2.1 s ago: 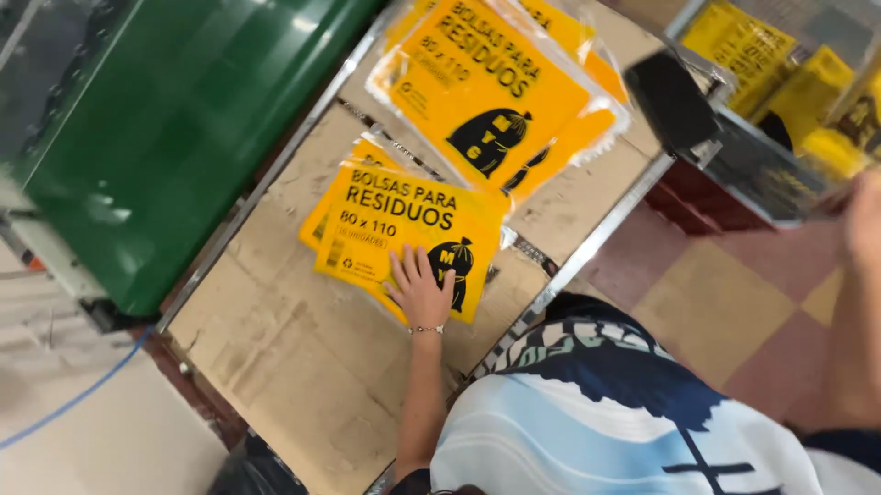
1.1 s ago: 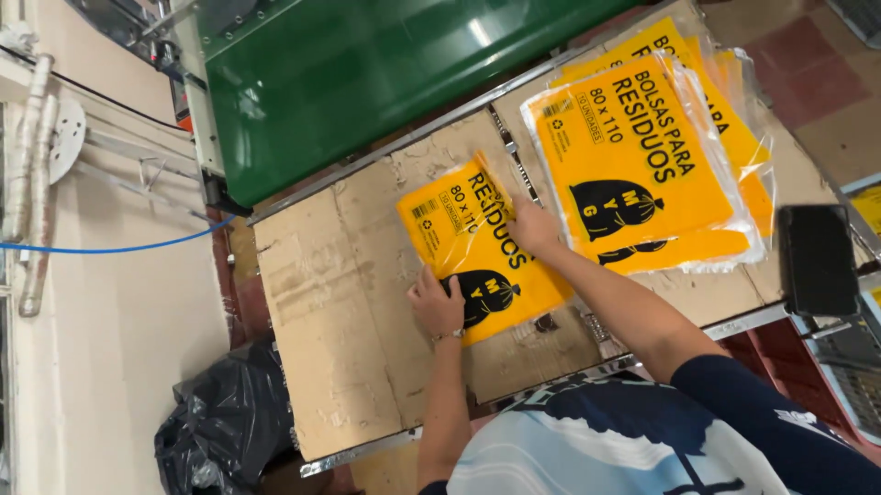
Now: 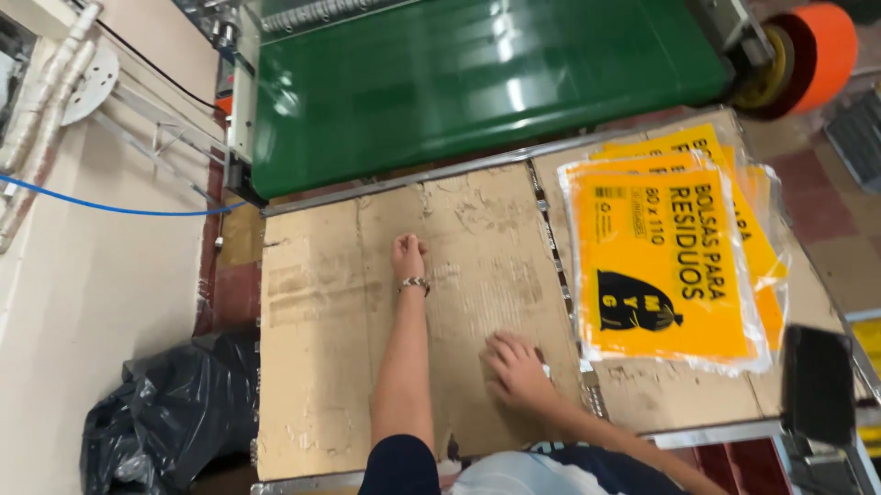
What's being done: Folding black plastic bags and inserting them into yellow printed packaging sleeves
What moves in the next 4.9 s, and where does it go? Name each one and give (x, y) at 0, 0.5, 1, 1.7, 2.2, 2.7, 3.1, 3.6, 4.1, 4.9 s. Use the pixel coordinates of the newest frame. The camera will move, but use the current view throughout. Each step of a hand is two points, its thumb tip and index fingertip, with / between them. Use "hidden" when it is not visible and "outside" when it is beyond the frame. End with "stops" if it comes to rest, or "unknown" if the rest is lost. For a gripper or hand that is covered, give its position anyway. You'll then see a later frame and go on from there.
black plastic bag bundle: hidden (367, 32) (382, 124) (359, 361) (416, 268) (403, 314) (410, 314) (433, 318) (418, 332) (430, 341)
left hand: (413, 236)/(416, 240) (389, 185)/(399, 191) (358, 214)/(373, 227) unknown
right hand: (487, 377)/(482, 349) (489, 367)/(479, 352) (505, 343)/(495, 336) (551, 448)/(550, 446) (530, 254)/(547, 255) (572, 394)/(584, 366) (493, 283)/(492, 261) (496, 197)/(513, 173) (530, 235)/(525, 237) (514, 222)/(515, 210)

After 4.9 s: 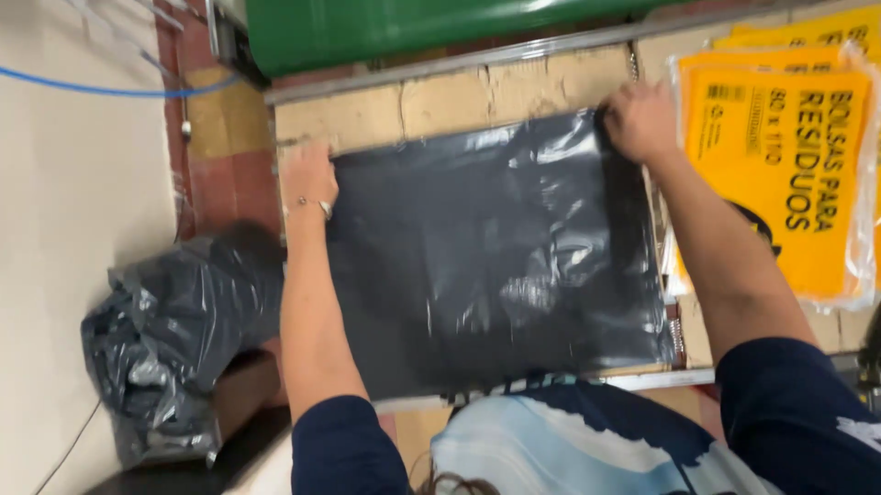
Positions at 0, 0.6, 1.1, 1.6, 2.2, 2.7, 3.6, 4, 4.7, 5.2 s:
yellow printed packaging sleeve: (771, 176) (771, 176) (771, 176) (771, 176) (771, 176) (771, 176) (777, 182) (793, 179) (680, 148) (511, 196)
black plastic bag bundle: (496, 261) (498, 292) (500, 297) (515, 291) (523, 343) (562, 291) (650, 350) (651, 345) (741, 279) (698, 334)
left hand: (327, 165)/(325, 155) (372, 378)/(375, 364) (430, 340)/(396, 307) (404, 313)/(366, 278) (487, 336)/(484, 345) (494, 271)/(475, 261) (733, 251)/(720, 248) (771, 204)/(762, 211) (638, 218)/(639, 216) (526, 266)/(514, 280)
right hand: (605, 121)/(610, 105) (628, 346)/(643, 337) (563, 309)/(582, 264) (574, 265)/(596, 226) (501, 412)/(489, 407) (618, 348)/(608, 338) (685, 359)/(675, 359) (685, 355)/(674, 344) (755, 315)/(740, 312) (737, 388)/(737, 369)

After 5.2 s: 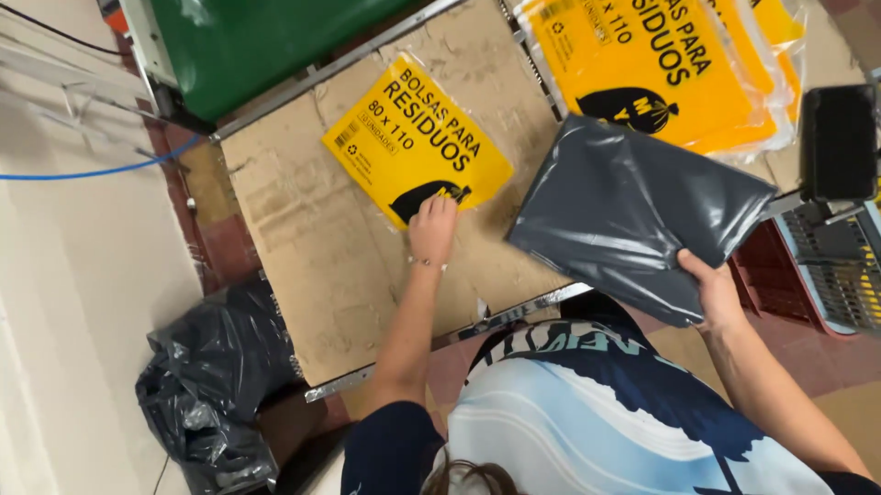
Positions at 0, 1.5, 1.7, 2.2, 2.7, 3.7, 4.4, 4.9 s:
yellow printed packaging sleeve: (417, 144) (405, 158) (396, 161) (398, 158) (427, 181) (497, 237) outside outside
black plastic bag bundle: (633, 217) (528, 231) (484, 267) (477, 257) (485, 272) hidden hidden hidden
left hand: (453, 203)/(445, 219) (421, 248)/(410, 236) (381, 250)/(374, 237) (389, 255)/(377, 234) (410, 281)/(410, 254) (528, 321)/(540, 322) (604, 282)/(612, 287) (635, 254)/(638, 261)
right hand: (678, 253)/(682, 240) (556, 250)/(565, 239) (522, 316)/(520, 321) (487, 166)/(491, 166) (522, 206)/(529, 210) (530, 259)/(518, 256) outside (702, 198)/(685, 222)

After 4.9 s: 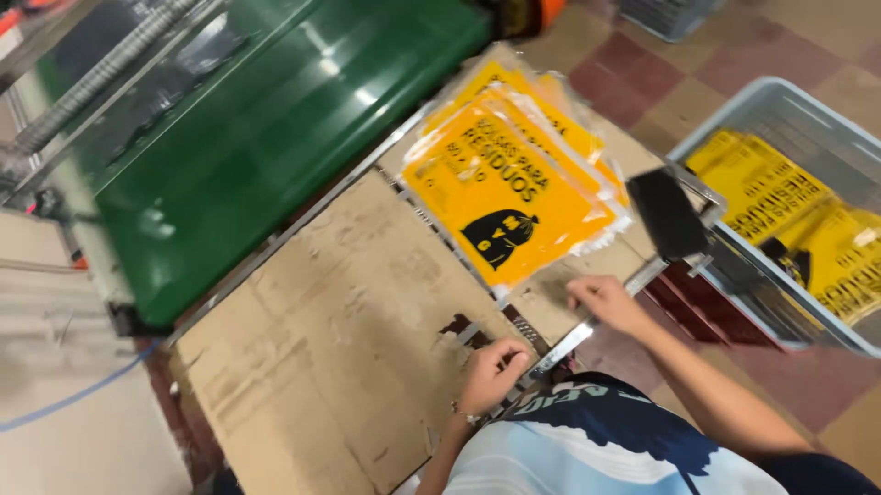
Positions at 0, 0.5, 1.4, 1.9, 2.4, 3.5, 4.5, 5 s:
black plastic bag bundle: hidden (133, 116) (133, 116) (133, 116) (133, 116) (133, 116) (133, 116) (224, 192)
left hand: (522, 355)/(529, 361) (425, 355)/(431, 351) (320, 386)/(316, 388) (321, 383)/(318, 387) (321, 385)/(318, 390) (352, 379)/(338, 374) (266, 260)/(277, 266) (230, 287)/(248, 269)
right hand: (571, 287)/(570, 309) (455, 348)/(444, 330) (436, 357)/(435, 321) (425, 338)/(432, 309) (429, 331)/(435, 307) (515, 295)/(515, 277) (397, 355)/(390, 333) (397, 324)/(395, 317)

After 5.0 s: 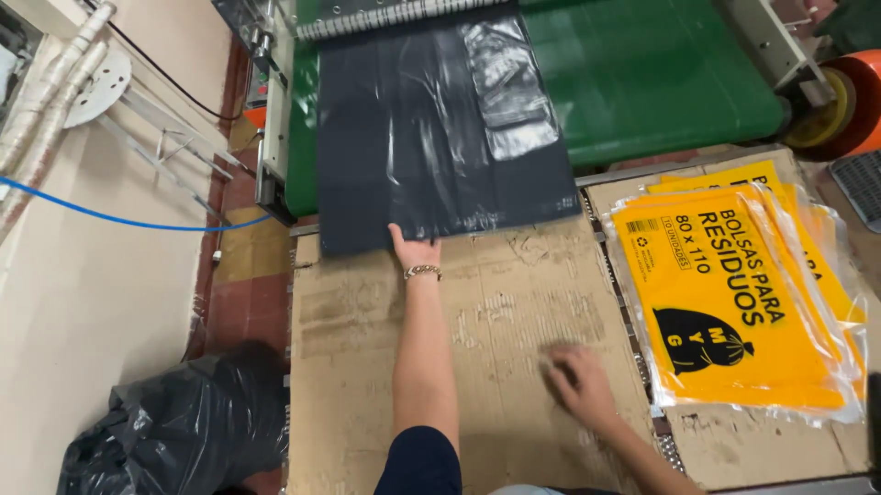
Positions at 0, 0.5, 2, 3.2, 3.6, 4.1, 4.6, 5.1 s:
black plastic bag bundle: (438, 135) (429, 405) (460, 380) (450, 350) (456, 355) (443, 358) (428, 430) (442, 418)
left hand: (391, 224)/(408, 216) (361, 434)/(375, 393) (409, 409)/(387, 395) (312, 298)/(323, 294) (414, 300)/(399, 273) (325, 283)/(324, 277) (351, 456)/(351, 447) (447, 420)/(420, 384)
right hand: (550, 368)/(547, 357) (595, 340)/(636, 307) (579, 432)/(585, 405) (587, 276)/(580, 272) (509, 299)/(507, 264) (579, 233)/(578, 228) (620, 415)/(618, 406) (542, 405)/(543, 358)

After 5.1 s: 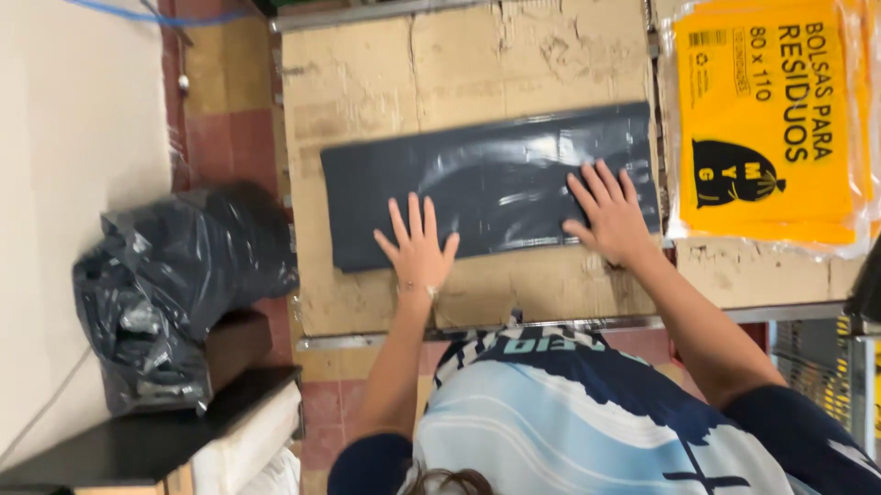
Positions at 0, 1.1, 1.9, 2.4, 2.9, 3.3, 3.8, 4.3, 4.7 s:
yellow printed packaging sleeve: (764, 121) (764, 121) (764, 121) (764, 121) (759, 126) (760, 123) (797, 101) (523, 96) (461, 107)
black plastic bag bundle: (489, 188) (504, 224) (559, 201) (596, 223) (575, 241) (577, 230) (614, 261) (638, 223) (620, 278)
left hand: (457, 238)/(430, 201) (477, 323)/(465, 315) (495, 182)/(482, 178) (621, 184)/(625, 164) (747, 199)/(739, 183) (754, 200)/(748, 190) (818, 104)/(830, 103) (491, 154)/(502, 160) (470, 196)/(459, 183)
right hand: (559, 225)/(567, 177) (471, 324)/(471, 290) (599, 270)/(597, 256) (649, 219)/(667, 182) (621, 259)/(613, 253) (626, 256)/(617, 238) (643, 267)/(638, 252) (669, 245)/(664, 241) (669, 304)/(667, 297)

